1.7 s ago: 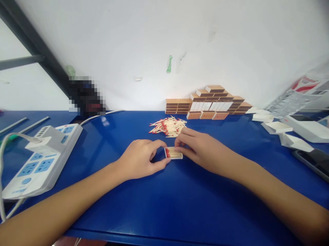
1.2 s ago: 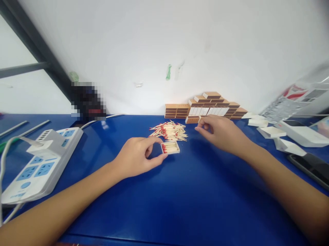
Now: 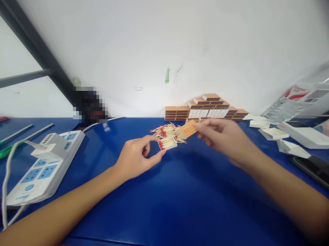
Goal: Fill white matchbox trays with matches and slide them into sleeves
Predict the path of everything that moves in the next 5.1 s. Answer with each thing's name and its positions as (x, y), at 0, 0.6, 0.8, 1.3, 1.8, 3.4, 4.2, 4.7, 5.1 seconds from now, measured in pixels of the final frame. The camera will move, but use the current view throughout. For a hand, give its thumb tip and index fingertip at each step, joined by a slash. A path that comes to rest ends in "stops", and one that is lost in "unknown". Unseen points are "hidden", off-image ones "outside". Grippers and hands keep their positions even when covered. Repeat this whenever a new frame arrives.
white matchbox tray with matches: (168, 143) (166, 141) (166, 141) (168, 154) hidden hidden hidden hidden hidden
orange matchbox sleeve: (189, 128) (180, 136) (180, 138) (176, 143) (168, 156) (181, 105) stops
white matchbox tray: (277, 133) (277, 133) (277, 133) (277, 133) (277, 133) hidden (176, 158) stops
left hand: (162, 152)/(159, 142) (161, 150)/(159, 138) (162, 151)/(161, 139) (171, 170)/(166, 144) (169, 170)/(166, 143) (155, 137)/(157, 134) (171, 169)/(170, 156) (170, 167)/(171, 157) (170, 166)/(171, 155)
right hand: (194, 124)/(199, 132) (186, 133)/(192, 144) (184, 136)/(191, 145) (182, 139)/(171, 132) (173, 158)/(164, 139) unknown

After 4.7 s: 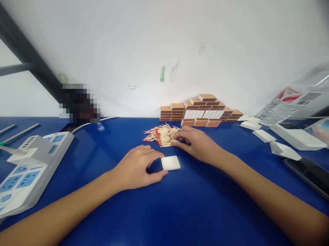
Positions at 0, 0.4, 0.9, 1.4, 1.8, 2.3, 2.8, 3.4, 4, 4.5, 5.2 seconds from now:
small bunch of red-tipped matches: hidden (176, 141) (177, 141) (176, 150) (170, 161) (170, 162) stops
right hand: (174, 142)/(177, 143) (182, 140)/(185, 142) (183, 140)/(187, 142) (181, 146)/(185, 149) (175, 159)/(176, 159) (178, 160)/(178, 162) (177, 161)/(180, 164) (180, 161)/(184, 166) (179, 164)/(181, 168) (178, 164)/(183, 169) (174, 163)/(179, 169)

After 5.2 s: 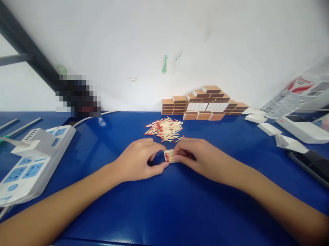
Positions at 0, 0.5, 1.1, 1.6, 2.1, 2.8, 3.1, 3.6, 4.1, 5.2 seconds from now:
white matchbox tray: (173, 156) (174, 154) (171, 150) (173, 154) (173, 156) (172, 155) (172, 154) (180, 171) (173, 156) (172, 154)
few red-tipped matches: hidden (185, 140) (188, 137) (180, 140) (178, 142) (181, 140) (172, 153) hidden hidden hidden
left hand: (167, 164)/(167, 154) (167, 164)/(167, 153) (164, 158)/(164, 148) (165, 161)/(166, 152) (166, 163)/(166, 153) (165, 162)/(166, 152) (165, 161)/(165, 153) (171, 177)/(171, 167) (166, 164)/(166, 155) (165, 162)/(165, 152)
right hand: (176, 156)/(181, 161) (190, 137)/(188, 137) (191, 137)/(194, 141) (181, 143)/(183, 143) (182, 141)/(185, 144) (188, 138)/(189, 142) (179, 150)/(181, 155) (176, 148)/(177, 151) (175, 146)/(176, 148) (178, 139)/(181, 141)

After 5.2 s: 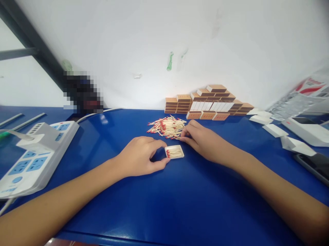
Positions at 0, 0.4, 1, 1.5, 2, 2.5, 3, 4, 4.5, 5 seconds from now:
few red-tipped matches: (177, 138) (178, 138) (180, 139) (176, 152) hidden hidden hidden hidden hidden hidden
few red-tipped matches: hidden hidden hidden hidden (179, 139) (178, 138) (179, 137) (176, 137) (182, 135) (175, 151)
right hand: (181, 137)/(184, 139) (184, 138)/(186, 141) (185, 140)/(186, 145) (179, 150)/(181, 155) (185, 139)/(188, 142) (182, 137)/(184, 140) (181, 134)/(183, 137) (179, 138)/(183, 140) (185, 136)/(189, 139) (177, 149)/(179, 152)

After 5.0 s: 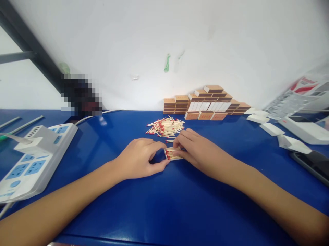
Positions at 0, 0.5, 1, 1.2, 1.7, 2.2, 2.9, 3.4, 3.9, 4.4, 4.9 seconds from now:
white matchbox tray: (174, 154) (173, 152) (174, 153) (174, 153) (174, 156) (176, 156) (174, 151) (172, 151) (172, 149) (170, 150) (170, 144)
left hand: (167, 161)/(167, 152) (166, 160)/(167, 150) (167, 160)/(167, 152) (168, 161)/(167, 152) (168, 163)/(167, 156) (168, 162)/(168, 154) (166, 159)/(167, 150) (167, 157)/(165, 148) (167, 156)/(166, 147) (165, 158)/(165, 150) (163, 152)/(163, 143)
right hand: (175, 149)/(178, 152) (185, 150)/(189, 154) (180, 150)/(180, 154) (179, 150)/(179, 154) (174, 155)/(175, 158) (178, 147)/(179, 150) (179, 142)/(180, 145) (184, 134)/(185, 137) (189, 131)/(190, 135) (236, 103)/(238, 105) (244, 99)/(243, 103)

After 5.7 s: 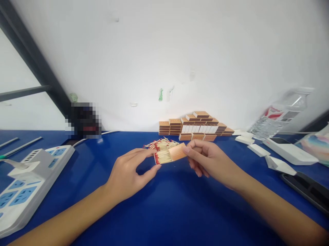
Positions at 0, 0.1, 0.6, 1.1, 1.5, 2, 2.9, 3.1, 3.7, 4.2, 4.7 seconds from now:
orange matchbox sleeve: (178, 152) (178, 151) (178, 150) (180, 153) (180, 154) (181, 154) (166, 125) (165, 121) stops
white matchbox tray: (244, 140) (244, 140) (244, 140) (244, 140) (244, 140) (244, 140) (244, 140) (244, 140) (242, 139) (240, 138) (171, 175)
left hand: (157, 165)/(158, 153) (157, 164)/(158, 152) (158, 165)/(156, 151) (158, 167)/(155, 152) (158, 167)/(155, 152) (162, 171)/(159, 156) (161, 134)/(161, 125) (160, 118)/(160, 117) (161, 131)/(160, 128) (150, 156)/(153, 152) (168, 184)/(165, 166)
right hand: (181, 150)/(190, 158) (182, 150)/(190, 158) (183, 147)/(186, 161) (185, 143)/(188, 168) (186, 149)/(192, 173) (182, 156)/(174, 152) (185, 150)/(180, 144) (189, 143)/(186, 149) (213, 131)/(215, 139) (239, 140)/(244, 143) (174, 180)/(175, 176)

